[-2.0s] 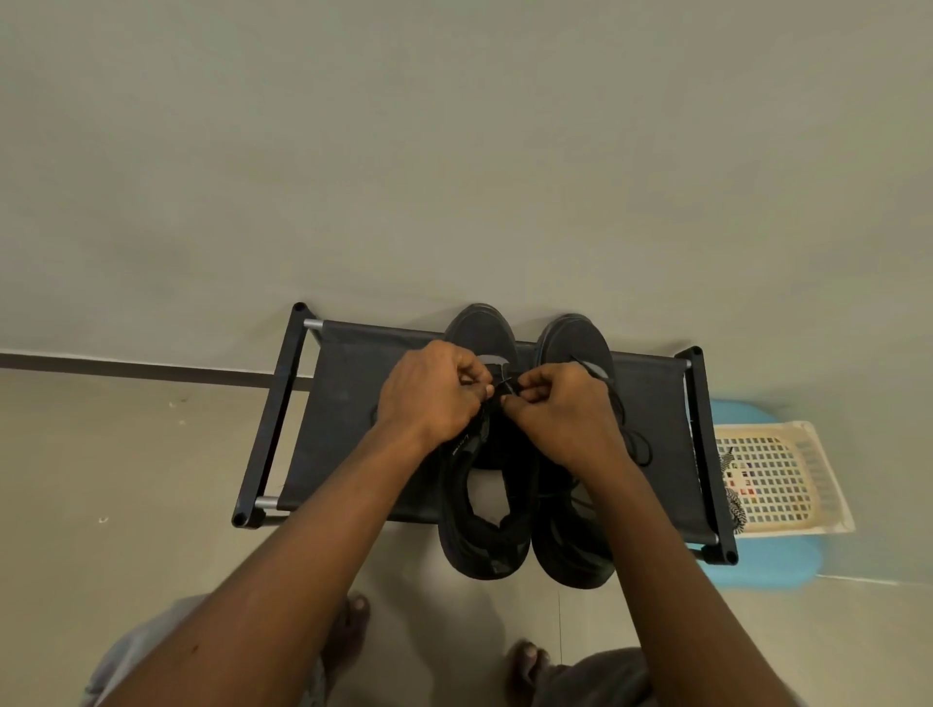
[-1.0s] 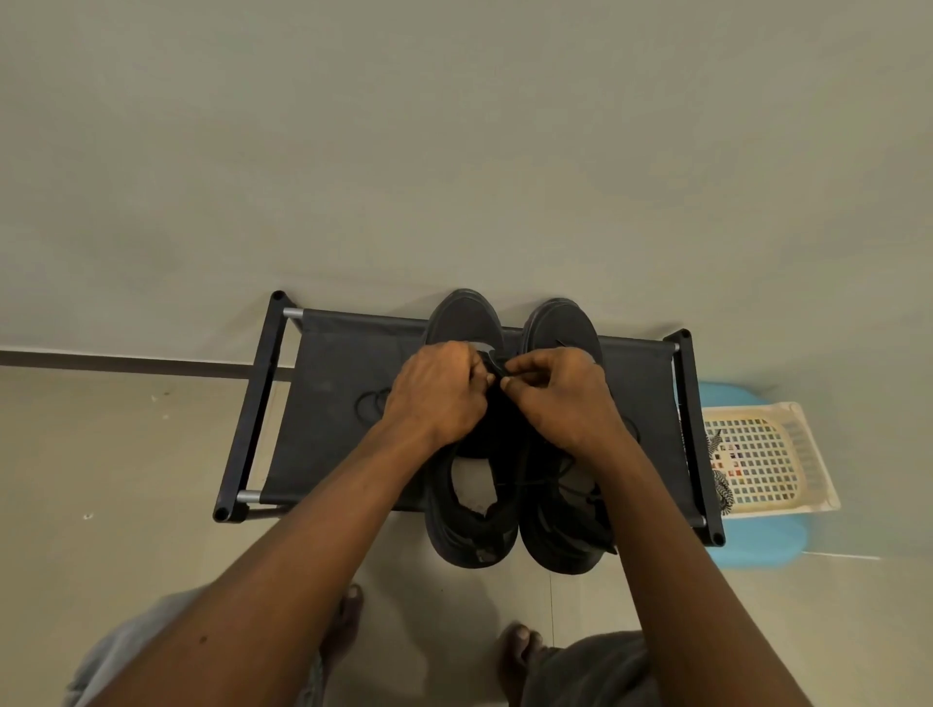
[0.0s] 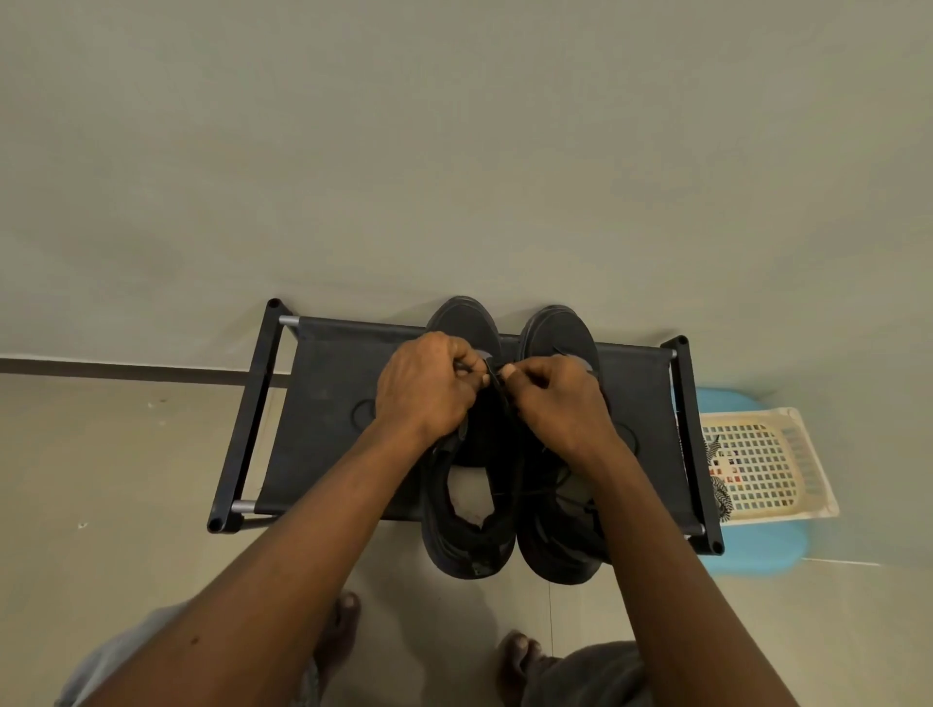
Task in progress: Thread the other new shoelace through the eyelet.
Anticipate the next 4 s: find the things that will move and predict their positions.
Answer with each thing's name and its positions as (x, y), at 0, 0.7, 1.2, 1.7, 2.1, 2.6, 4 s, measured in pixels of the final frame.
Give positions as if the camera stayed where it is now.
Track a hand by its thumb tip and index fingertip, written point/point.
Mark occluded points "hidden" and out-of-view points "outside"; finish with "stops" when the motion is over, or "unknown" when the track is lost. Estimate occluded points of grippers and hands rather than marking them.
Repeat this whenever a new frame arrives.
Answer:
black shoelace: (496, 375) (525, 365) (518, 360) (522, 361) (608, 322) (501, 381) (506, 378)
left hand: (481, 373)/(483, 378) (490, 385)/(489, 374) (486, 384)/(486, 373) (488, 382)/(485, 374) (485, 384)/(484, 373) (484, 384)/(483, 373) (491, 377)/(473, 330)
right hand: (507, 366)/(495, 383) (574, 326)/(562, 332) (539, 341)/(532, 337) (539, 347)/(534, 357) (646, 303)/(634, 306) (511, 389)/(504, 374) (518, 366)/(518, 370)

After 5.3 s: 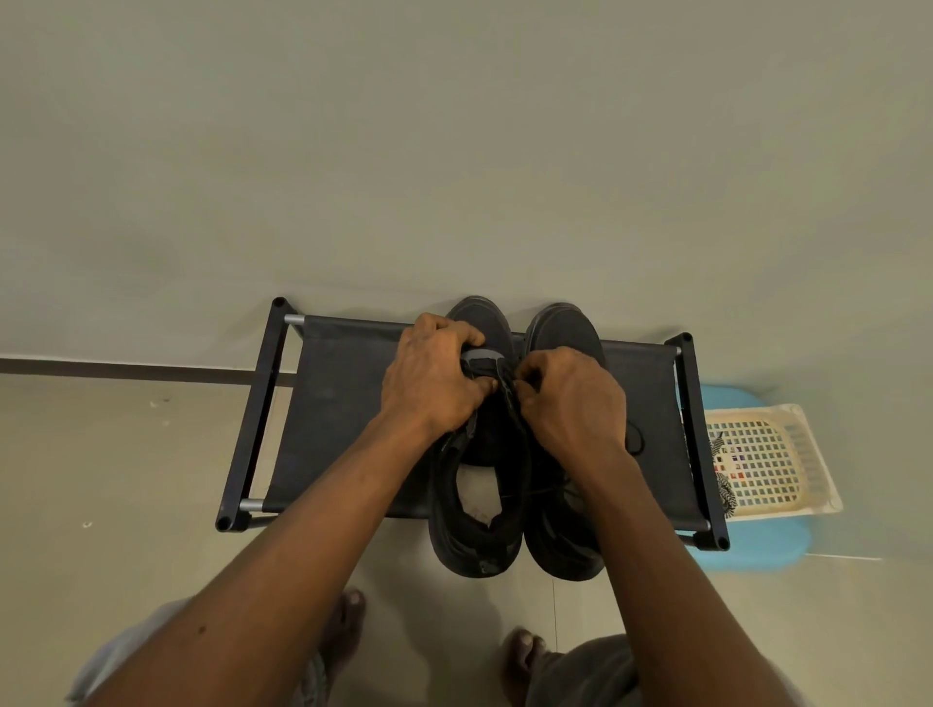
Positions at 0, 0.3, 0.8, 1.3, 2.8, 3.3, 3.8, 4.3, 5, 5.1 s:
black shoelace: (507, 378) (502, 373) (545, 331) (516, 315) (518, 337) (511, 337) (514, 318) (511, 327) (483, 365) (476, 372)
left hand: (493, 377)/(479, 332) (496, 376)/(480, 331) (499, 313)/(503, 333) (522, 352)/(519, 308) (444, 306)/(450, 305) (521, 386)/(500, 388) (459, 317)/(471, 319) (434, 311)/(425, 322) (474, 353)/(435, 385) (486, 379)/(438, 412)
right hand: (521, 369)/(520, 369) (524, 367)/(541, 382) (554, 297)/(535, 305) (509, 326)/(503, 329) (590, 308)/(579, 307) (536, 321)/(522, 314) (550, 310)/(539, 332) (587, 315)/(591, 303) (495, 345)/(488, 346) (487, 358)/(482, 360)

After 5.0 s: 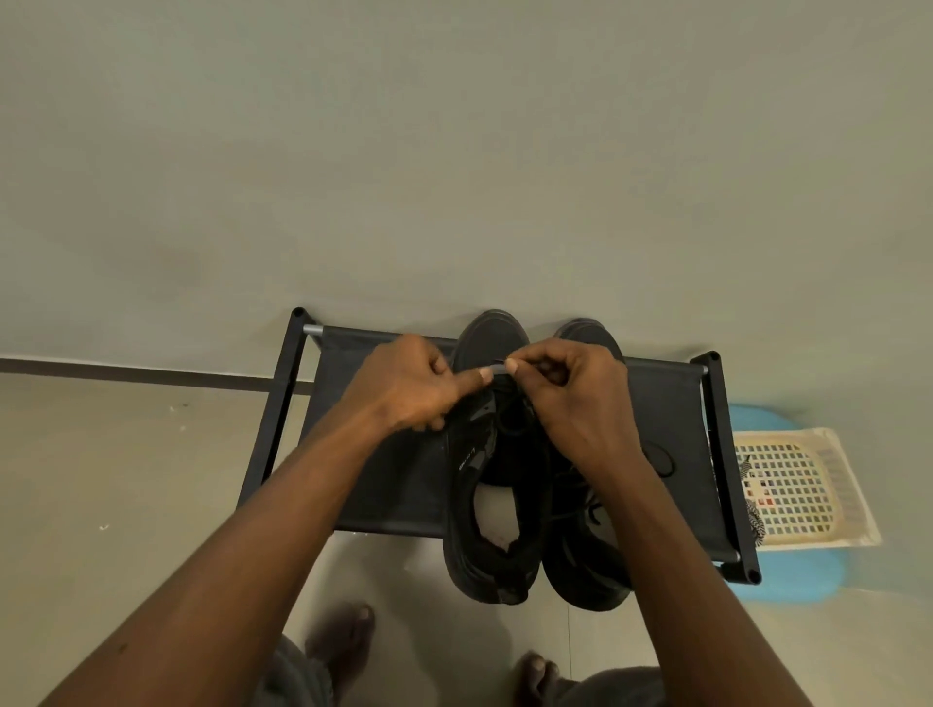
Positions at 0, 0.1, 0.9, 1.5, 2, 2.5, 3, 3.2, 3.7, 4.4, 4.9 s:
black shoelace: (503, 379) (495, 386) (492, 394) (489, 391) (484, 390) (486, 393) (489, 395) (488, 393) (484, 386) (460, 334) (494, 394)
left hand: (494, 366)/(453, 397) (506, 393)/(456, 426) (488, 404)/(465, 421) (486, 408)/(462, 419) (469, 403)/(456, 416) (503, 420)/(467, 419) (506, 417)/(469, 426) (482, 391)/(469, 400) (462, 377)/(466, 386) (423, 296)/(437, 301) (474, 398)/(480, 384)
right hand: (516, 358)/(509, 359) (508, 371)/(502, 374) (503, 392)/(500, 393) (500, 390)/(498, 394) (490, 386)/(493, 386) (500, 386)/(499, 388) (502, 398)/(495, 391) (498, 394)/(488, 391) (494, 393)/(495, 384) (522, 403)/(512, 373) (510, 400)/(506, 388)

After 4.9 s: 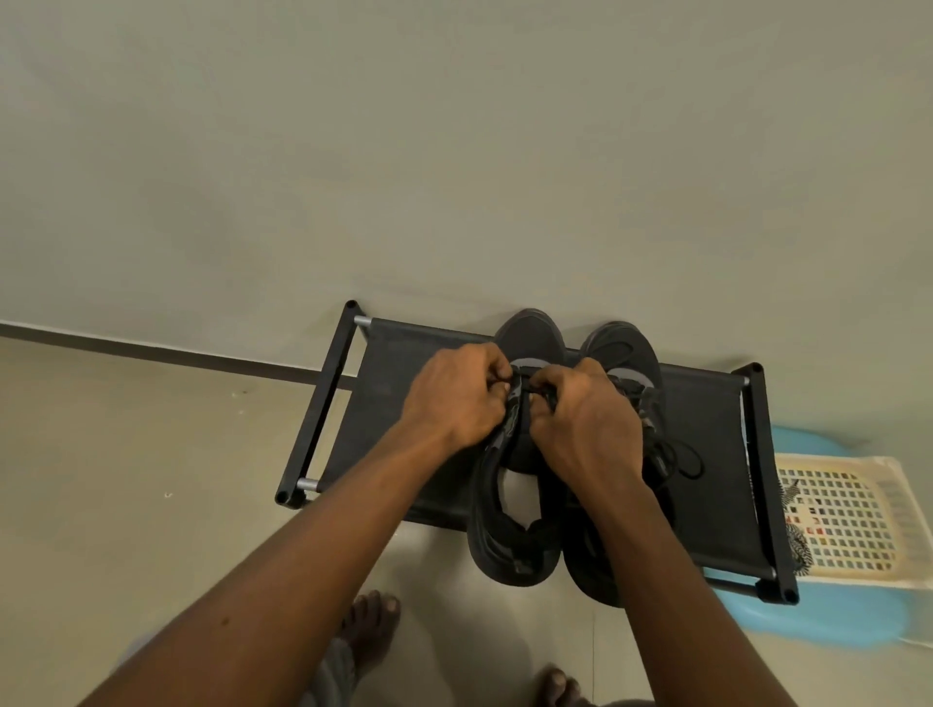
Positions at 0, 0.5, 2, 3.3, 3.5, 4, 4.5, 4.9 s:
black shoelace: (522, 383) (488, 320) (522, 379) (522, 381) (535, 384) (550, 389) (556, 390) (545, 404)
left hand: (502, 386)/(509, 374) (470, 308)/(478, 309) (502, 383)/(509, 359) (471, 354)/(505, 347) (515, 379)/(511, 368) (519, 400)/(509, 366) (486, 352)/(511, 352) (532, 395)/(545, 388)
right hand: (536, 389)/(534, 379) (534, 391)/(579, 342) (527, 392)/(570, 358) (546, 385)/(547, 379) (553, 378)/(545, 376) (616, 347)/(612, 341) (616, 345)/(614, 343) (540, 421)/(556, 411)

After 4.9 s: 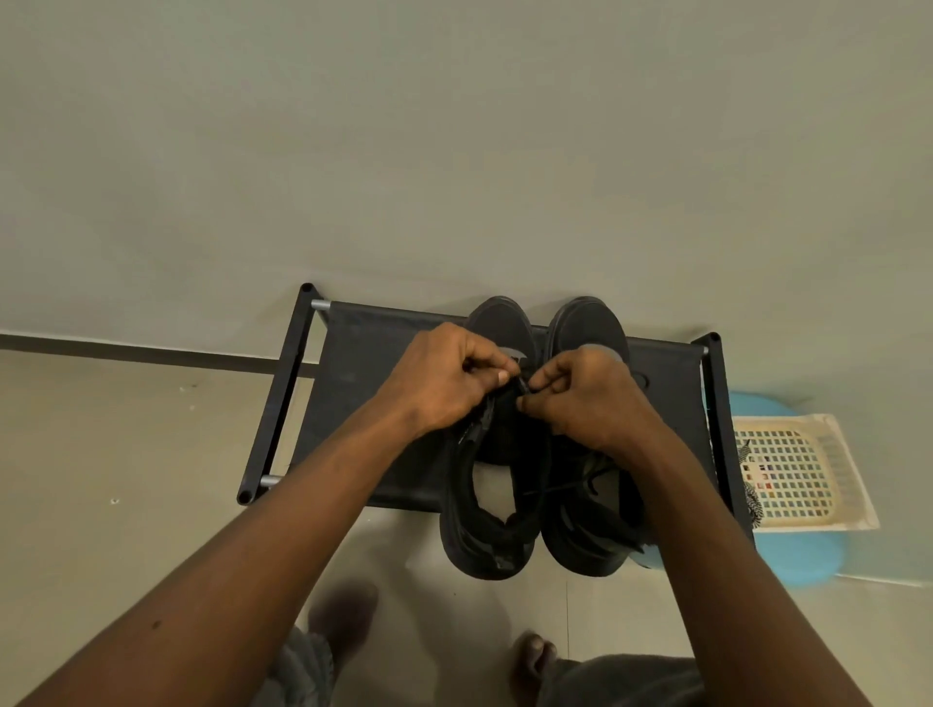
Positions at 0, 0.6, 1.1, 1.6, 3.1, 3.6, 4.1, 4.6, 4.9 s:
black shoelace: (520, 383) (529, 384) (528, 385) (526, 379) (566, 344) (536, 383) (528, 377) (573, 386) (552, 378)
left hand: (506, 376)/(519, 368) (515, 380)/(512, 387) (511, 388)/(522, 366) (512, 387)/(530, 353) (514, 388)/(495, 320) (517, 436)/(478, 341) (500, 432)/(474, 335) (499, 424)/(469, 334) (502, 422)/(488, 370)
right hand: (515, 401)/(531, 391) (539, 398)/(538, 387) (543, 396)/(532, 397) (537, 382)/(536, 395) (597, 321)/(591, 319) (547, 393)/(545, 371) (545, 380)/(536, 378) (590, 381)/(598, 388) (613, 351)/(586, 339)

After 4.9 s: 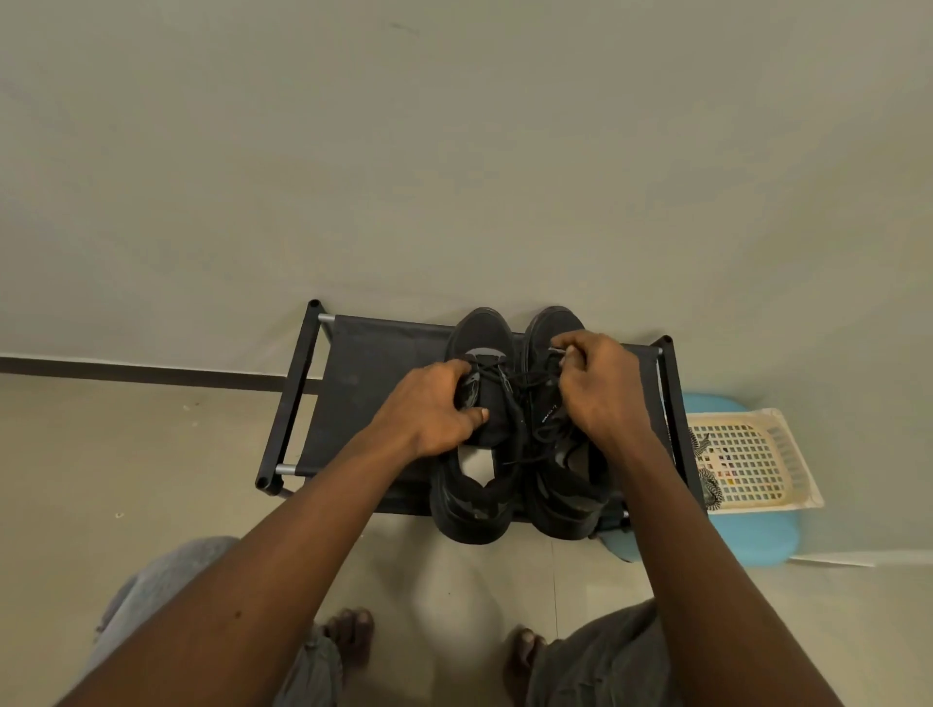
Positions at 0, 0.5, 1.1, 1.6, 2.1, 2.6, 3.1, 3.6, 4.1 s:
black shoelace: (528, 373) (477, 370) (470, 384) (493, 372) (494, 372) (495, 371) (495, 369) (547, 307) (520, 311)
left hand: (486, 410)/(474, 370) (475, 396)/(469, 391) (446, 395)/(464, 389) (460, 398)/(463, 391) (474, 390)/(463, 382) (474, 391)/(462, 382) (477, 395)/(464, 384) (491, 364)/(470, 364) (499, 326)/(518, 336)
right hand: (576, 348)/(554, 340) (489, 363)/(490, 364) (484, 382)/(479, 386) (532, 369)/(521, 375) (524, 380)/(514, 354) (510, 356)/(518, 376) (505, 369)/(519, 363) (575, 274)/(560, 272) (533, 288)/(540, 271)

